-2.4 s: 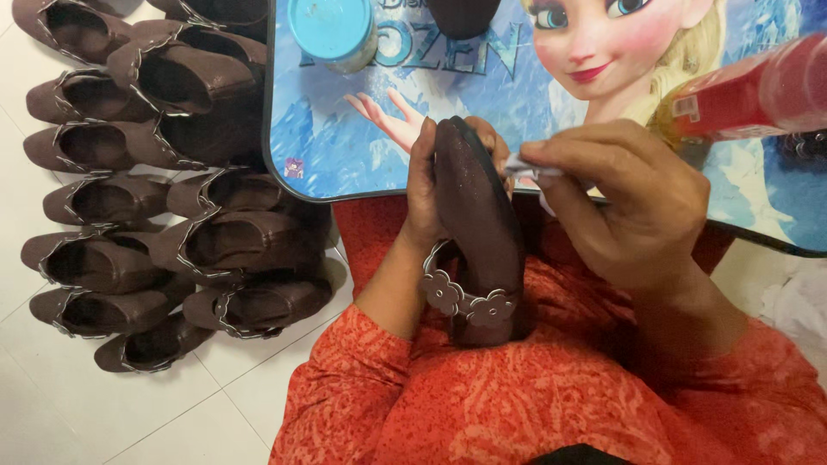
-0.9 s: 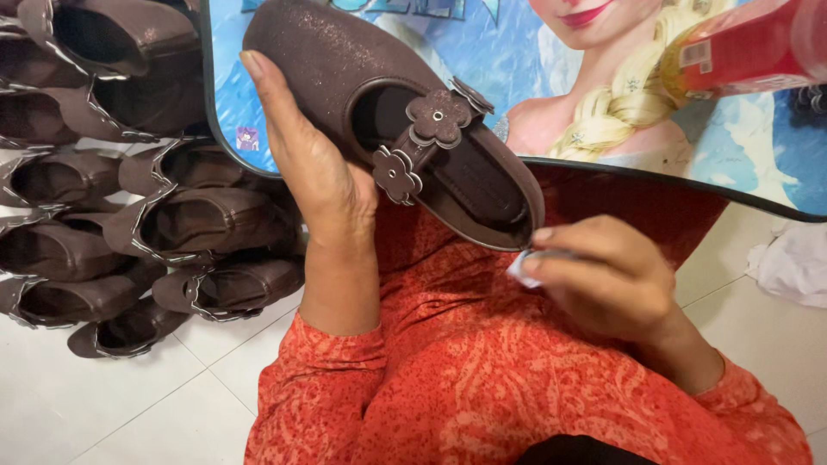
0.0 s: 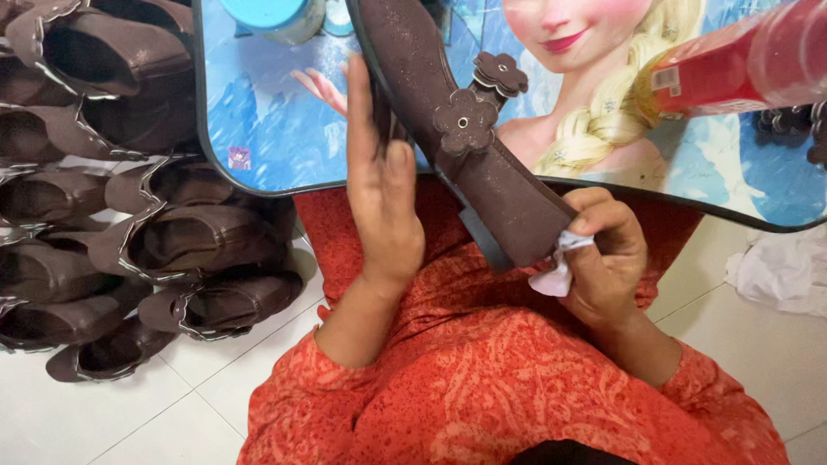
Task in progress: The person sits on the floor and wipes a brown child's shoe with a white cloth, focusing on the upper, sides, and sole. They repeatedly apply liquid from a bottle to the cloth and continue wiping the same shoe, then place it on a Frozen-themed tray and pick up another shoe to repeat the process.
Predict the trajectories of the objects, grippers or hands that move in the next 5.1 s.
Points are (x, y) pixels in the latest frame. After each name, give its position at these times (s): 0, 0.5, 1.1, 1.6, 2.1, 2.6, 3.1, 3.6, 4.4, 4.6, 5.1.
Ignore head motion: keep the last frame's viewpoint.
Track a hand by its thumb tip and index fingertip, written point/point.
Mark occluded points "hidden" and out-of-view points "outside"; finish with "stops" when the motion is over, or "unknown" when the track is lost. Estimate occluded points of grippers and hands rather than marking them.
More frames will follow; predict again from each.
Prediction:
brown shoe with flower strap: (459, 136) (474, 123) (470, 134) (493, 129) (484, 129) (483, 129) (480, 134) (482, 129) (469, 125) stops
small white wiping cloth: (561, 264) (569, 245) (531, 266) (513, 190) (484, 209) (531, 213) (503, 239) (504, 197) (471, 217) (500, 227) (498, 224)
left hand: (423, 144)/(378, 88) (474, 211)/(472, 231) (482, 257)/(435, 189) (496, 258)/(435, 183) (488, 255)/(430, 182) (488, 253)/(430, 180) (485, 253)/(430, 182) (488, 250)/(434, 183) (469, 241)/(434, 182) (463, 239)/(433, 184) (461, 242)/(435, 185)
right hand: (573, 236)/(579, 234) (587, 211)/(589, 207) (546, 265)/(545, 254) (527, 188)/(530, 176) (482, 234)/(476, 212) (534, 205)/(543, 201) (512, 238)/(507, 226) (506, 203)/(502, 199) (486, 219)/(479, 208) (511, 223)/(506, 212) (508, 210)/(502, 199)

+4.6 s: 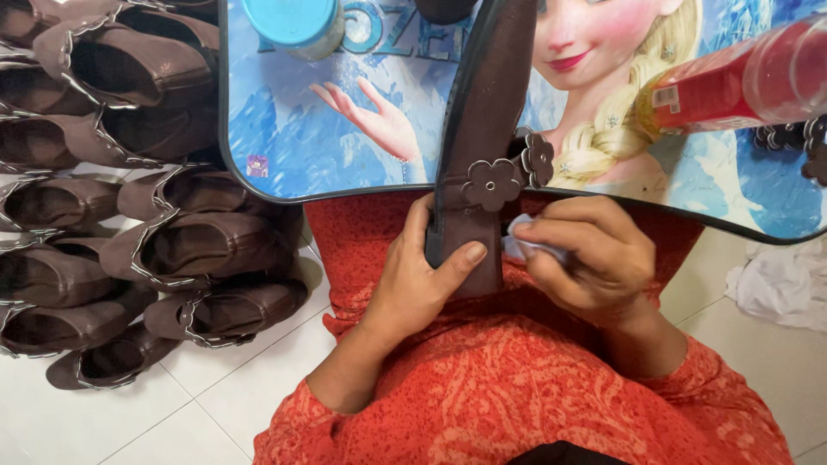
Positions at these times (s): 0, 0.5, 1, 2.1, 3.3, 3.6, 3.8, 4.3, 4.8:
brown shoe with flower strap: (483, 142) (486, 141) (509, 141) (531, 146) outside outside stops
brown shoe with flower strap: (445, 10) (445, 10) (445, 10) (445, 10) (445, 10) (445, 10) (445, 10) outside outside
small white wiping cloth: (521, 238) (519, 235) (527, 196) (634, 40) (731, 195) (677, 171) (627, 154) (655, 30) (638, 8)
left hand: (483, 249)/(452, 196) (481, 252)/(454, 196) (493, 262)/(452, 190) (508, 250)/(454, 183) outside outside outside (587, 26)/outside (571, 91)/(542, 16)
right hand: (530, 234)/(528, 223) (528, 222)/(524, 210) (537, 198)/(542, 192) (640, 57)/(658, 37) (735, 188)/(753, 171) (677, 170)/(684, 149) (635, 153)/(633, 131) (642, 27)/outside (583, 33)/outside

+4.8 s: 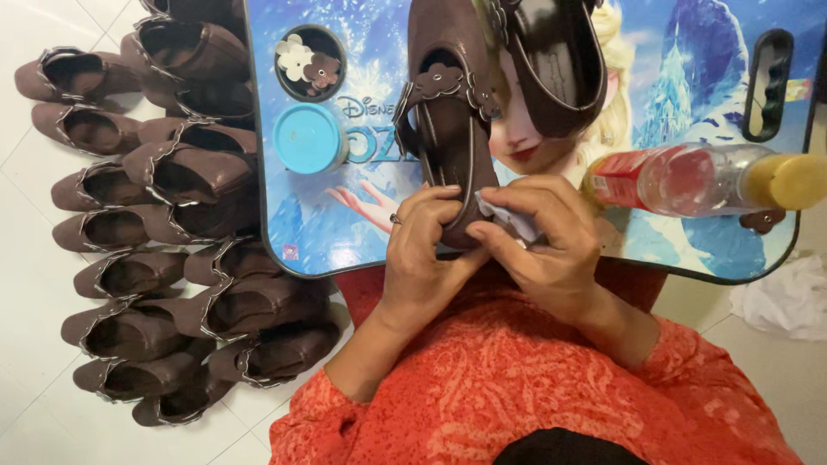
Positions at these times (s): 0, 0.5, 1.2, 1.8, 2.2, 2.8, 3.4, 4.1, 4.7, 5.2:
brown shoe with flower strap: (452, 116) (447, 128) (422, 165) (416, 168) (420, 162) (425, 163) (428, 165) (439, 163) (441, 162) (438, 154)
small white wiping cloth: (507, 217) (509, 239) (526, 207) (431, 183) (450, 170) (445, 163) (440, 178) (417, 195) (423, 197) (498, 189)
left hand: (489, 241)/(457, 213) (485, 246)/(445, 213) (410, 290)/(366, 239) (385, 287)/(352, 245) (380, 286)/(348, 242) (382, 285)/(353, 239) (383, 288)/(357, 240) (391, 287)/(362, 250) (392, 287)/(363, 249) (401, 275)/(400, 263)
right hand: (480, 226)/(493, 198) (492, 237)/(500, 224) (522, 205)/(520, 193) (437, 180)/(434, 165) (449, 146)/(449, 135) (441, 162)/(440, 149) (438, 181)/(434, 167) (424, 204)/(417, 193) (429, 204)/(422, 194) (493, 182)/(495, 172)

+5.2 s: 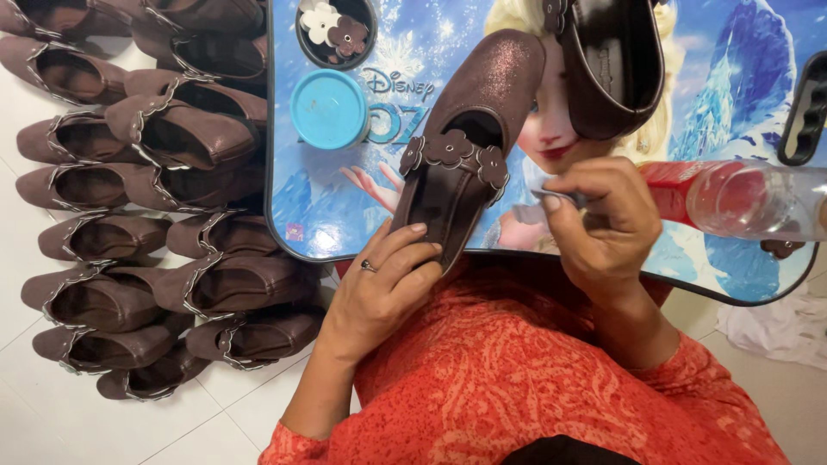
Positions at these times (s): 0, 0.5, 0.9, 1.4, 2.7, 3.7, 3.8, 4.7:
brown shoe with flower strap: (465, 149) (461, 152) (462, 157) (490, 163) (481, 168) (491, 173) (489, 175) (487, 165)
small white wiping cloth: (550, 199) (478, 190) (536, 199) (476, 217) hidden (470, 286) (480, 258) (441, 208)
left hand: (428, 278)/(432, 266) (427, 279)/(431, 261) (462, 276)/(404, 219) (445, 263)/(448, 260) (477, 300)/(391, 217) (481, 298)/(422, 219) (482, 294)/(421, 218) (477, 293)/(413, 223)
right hand: (545, 191)/(552, 181) (476, 197)/(476, 192) (521, 201)/(523, 184) (481, 213)/(479, 203) (475, 273)/(470, 267) (481, 288)/(473, 274) (483, 269)/(475, 258) (469, 214)/(460, 204)

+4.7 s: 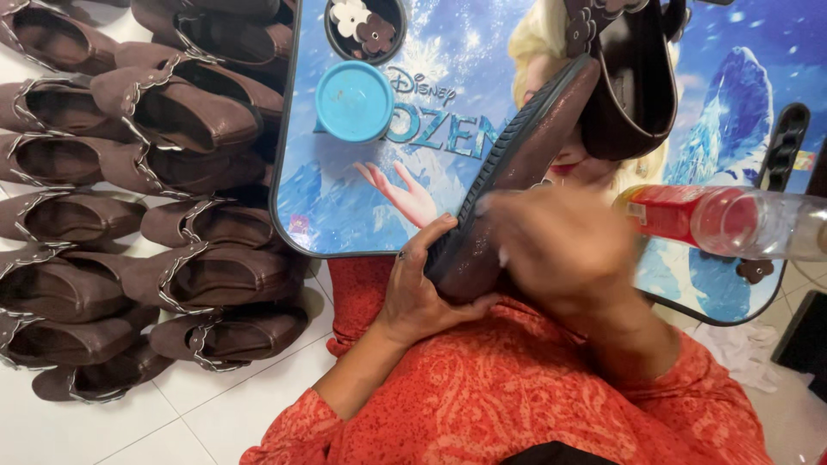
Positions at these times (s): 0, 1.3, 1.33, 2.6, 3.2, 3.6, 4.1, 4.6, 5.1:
brown shoe with flower strap: (517, 174) (511, 171) (512, 171) (644, 199) (609, 277) (562, 269) (531, 248) (521, 245) (522, 251)
small white wiping cloth: (486, 209) (626, 278) (655, 309) outside outside outside (609, 260) (568, 244) (562, 244)
plastic bottle with red label and yellow cap: (724, 220) (724, 220) (724, 220) (744, 261) (755, 214) (719, 189) (728, 189) stops
left hand: (493, 298)/(442, 224) (489, 293)/(445, 220) (488, 295)/(449, 219) (586, 252)/(595, 158) (508, 284)/(573, 222) (505, 258)/(548, 224) (494, 240)/(528, 208) stops
right hand: (512, 217)/(507, 206) (673, 294)/(675, 272) (706, 310)/(709, 287) outside outside outside (606, 262)/(615, 245) (580, 255)/(579, 241) (572, 252)/(575, 238)

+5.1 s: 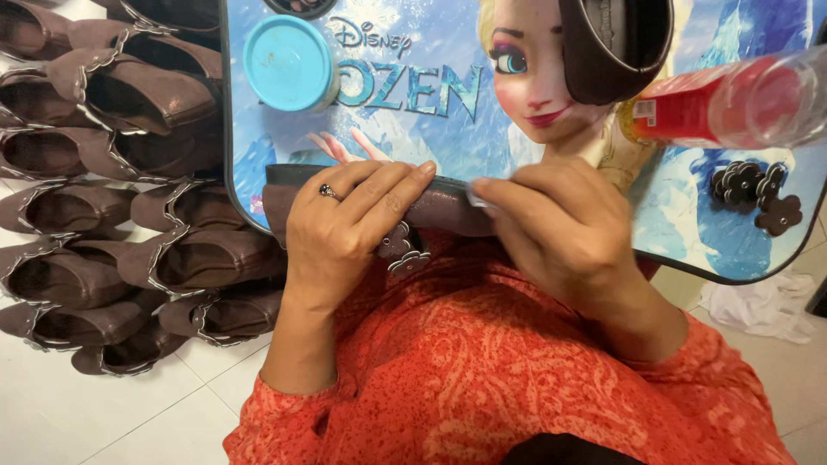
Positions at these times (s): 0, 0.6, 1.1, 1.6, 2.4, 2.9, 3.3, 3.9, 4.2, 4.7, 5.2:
brown shoe with flower strap: (413, 211) (419, 209) (415, 212) (451, 228) (495, 240) (492, 73) (491, 74) (462, 67) (461, 59) (455, 41) (442, 85)
small white wiping cloth: (478, 198) (516, 214) (554, 225) (588, 230) (647, 209) (581, 233) (579, 217) (530, 207) (539, 201) (521, 216) (443, 139)
left hand: (397, 201)/(428, 159) (404, 201)/(431, 163) (401, 203)/(428, 164) (402, 222)/(426, 159) (416, 241)/(431, 173) (462, 115)/(414, 38) (520, 232)/(438, 134) (505, 212)/(470, 144) (509, 213)/(480, 157) (490, 209)/(469, 202) (469, 233)/(413, 220)
right hand: (494, 206)/(489, 188) (522, 220)/(519, 205) (554, 228)/(555, 219) (599, 221)/(595, 214) (645, 196)/(642, 178) (583, 226)/(582, 214) (571, 210)/(579, 193) (524, 203)/(527, 192) (531, 188)/(534, 176) (518, 214)/(520, 203) (462, 197)/(475, 151)

